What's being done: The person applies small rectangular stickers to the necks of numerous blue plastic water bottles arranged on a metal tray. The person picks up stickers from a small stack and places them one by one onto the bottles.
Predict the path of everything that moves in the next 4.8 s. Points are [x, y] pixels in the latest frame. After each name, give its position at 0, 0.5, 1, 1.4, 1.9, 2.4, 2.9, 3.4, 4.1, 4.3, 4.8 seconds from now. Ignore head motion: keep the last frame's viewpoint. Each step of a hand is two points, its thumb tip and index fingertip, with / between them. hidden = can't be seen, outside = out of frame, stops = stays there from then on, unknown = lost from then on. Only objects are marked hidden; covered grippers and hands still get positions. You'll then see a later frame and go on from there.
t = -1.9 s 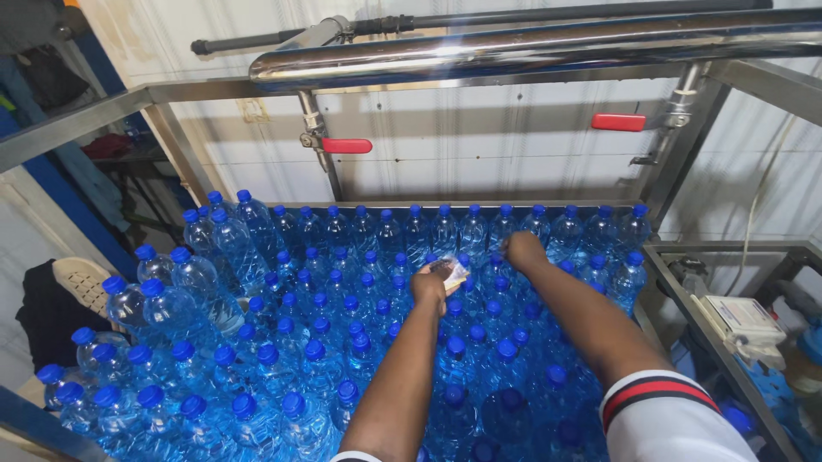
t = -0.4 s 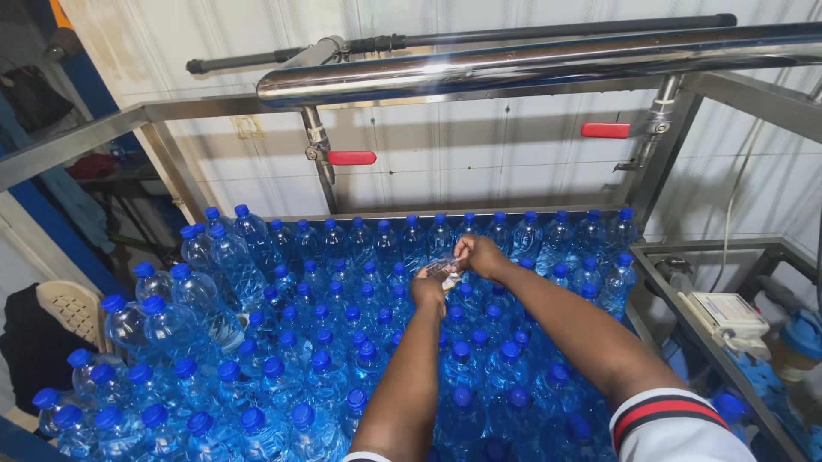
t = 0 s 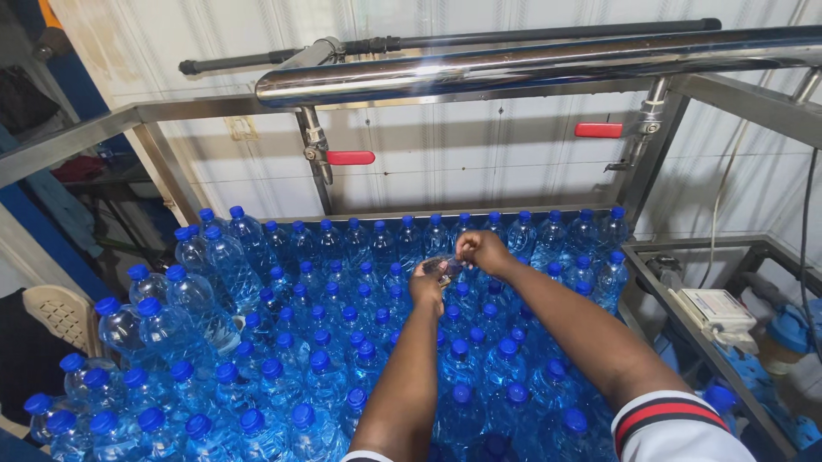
left hand: [448, 261]/[441, 257] [446, 266]/[441, 262] [434, 267]/[428, 263] [428, 266]/[423, 263] [431, 265]/[427, 262] [432, 263]/[427, 260] [436, 263]/[430, 259] [446, 272]/[441, 263] [456, 273]/[449, 259] [460, 272]/[454, 258] [447, 281]/[441, 274]
right hand: [456, 256]/[456, 251] [450, 262]/[447, 259] [462, 257]/[457, 260] [467, 255]/[461, 263] [466, 260]/[467, 264] [463, 258]/[461, 261] [448, 276]/[447, 259] [445, 271]/[443, 264] [468, 264]/[467, 259] [466, 271]/[464, 267] [473, 273]/[471, 276]

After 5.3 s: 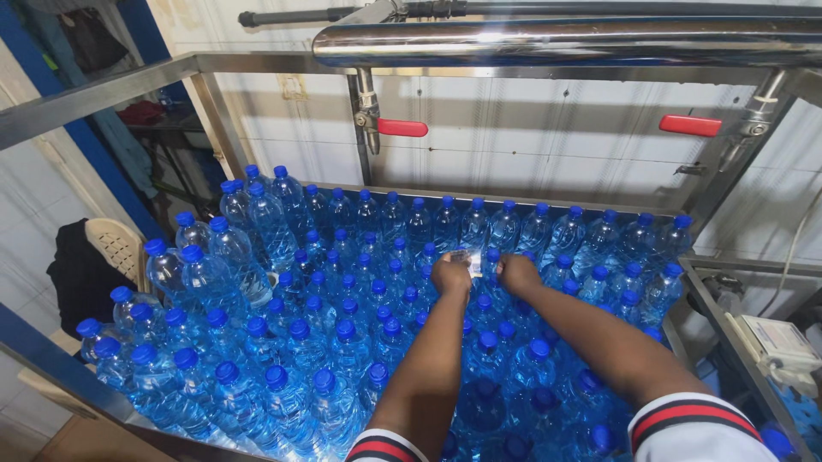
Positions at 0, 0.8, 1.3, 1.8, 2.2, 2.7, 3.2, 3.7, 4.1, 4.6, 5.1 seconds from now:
stack of small clear plastic stickers: [467, 263] [468, 264] [473, 258] [474, 255] [471, 256] [454, 265] [448, 262] [460, 266] stops
left hand: [471, 265]/[468, 258] [476, 259]/[471, 255] [483, 253]/[479, 246] [481, 256]/[478, 240] [480, 255]/[476, 245] [466, 266]/[463, 257] [461, 262]/[458, 253] [457, 274]/[467, 261] [461, 276]/[467, 258] [472, 277]/[474, 260] [475, 275]/[471, 256]
right hand: [494, 269]/[496, 272] [484, 282]/[489, 256] [485, 261]/[484, 252] [498, 248]/[504, 242] [493, 249]/[496, 252] [503, 286]/[497, 293] [491, 300]/[494, 289] [475, 266]/[473, 262] [475, 275]/[482, 262] [489, 271]/[488, 267] [489, 270]/[491, 265]

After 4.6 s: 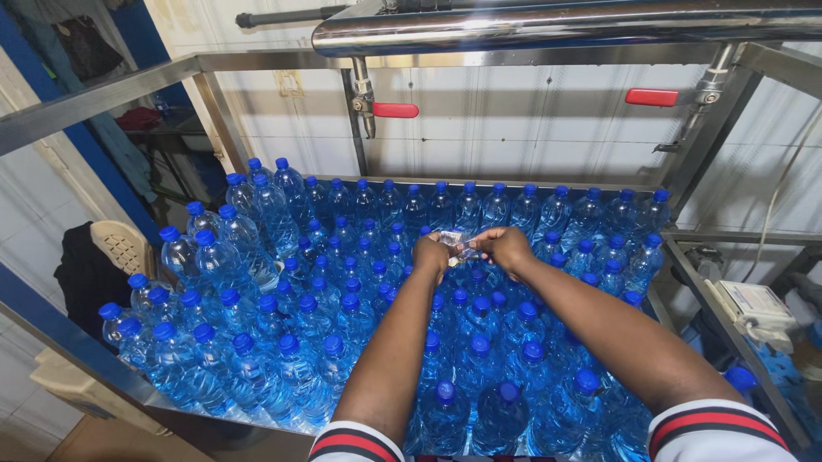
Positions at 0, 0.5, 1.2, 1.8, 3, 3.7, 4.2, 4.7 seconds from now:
stack of small clear plastic stickers: [450, 245] [450, 244] [453, 243] [435, 256] [432, 253] [437, 264] [434, 278] [428, 272]
left hand: [459, 253]/[460, 237] [461, 251]/[457, 234] [467, 251]/[463, 237] [445, 256]/[441, 243] [441, 252]/[435, 241] [451, 263]/[447, 254] [445, 280]/[447, 269] [436, 273]/[436, 262]
right hand: [474, 245]/[472, 242] [473, 244]/[475, 240] [476, 246]/[481, 243] [466, 292]/[462, 288] [447, 262]/[447, 249] [452, 269]/[456, 262] [440, 285]/[441, 281] [459, 297]/[456, 291]

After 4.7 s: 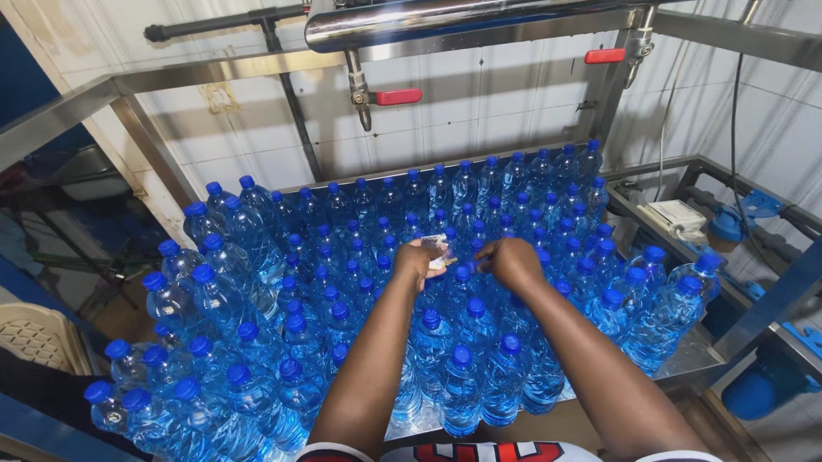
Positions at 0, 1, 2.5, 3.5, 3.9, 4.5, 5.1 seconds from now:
stack of small clear plastic stickers: [435, 250] [430, 249] [439, 268] [479, 280] [493, 292] [499, 295] [472, 285]
left hand: [445, 249]/[440, 240] [439, 244]/[432, 236] [455, 265]/[450, 262] [489, 276]/[486, 272] [497, 287]/[495, 284] [504, 291]/[503, 290] [482, 284]/[480, 279]
right hand: [480, 263]/[474, 259] [454, 292]/[449, 270] [479, 293]/[476, 285] [488, 283]/[497, 270] [506, 286]/[508, 279] [518, 286]/[518, 280] [540, 328]/[532, 328]

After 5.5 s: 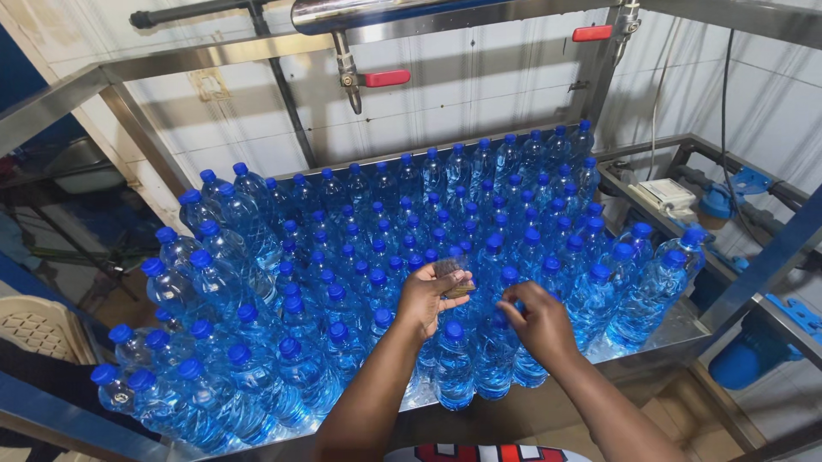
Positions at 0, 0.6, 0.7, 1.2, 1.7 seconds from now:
stack of small clear plastic stickers: [452, 276] [455, 288] [454, 288] [439, 290] [419, 280]
left hand: [464, 272]/[458, 268] [470, 284]/[464, 278] [468, 286]/[464, 280] [455, 290]/[450, 285] [427, 275]/[426, 268]
right hand: [499, 307]/[500, 303] [473, 298]/[479, 280] [468, 289]/[471, 281] [456, 307]/[449, 296] [454, 332]/[452, 332]

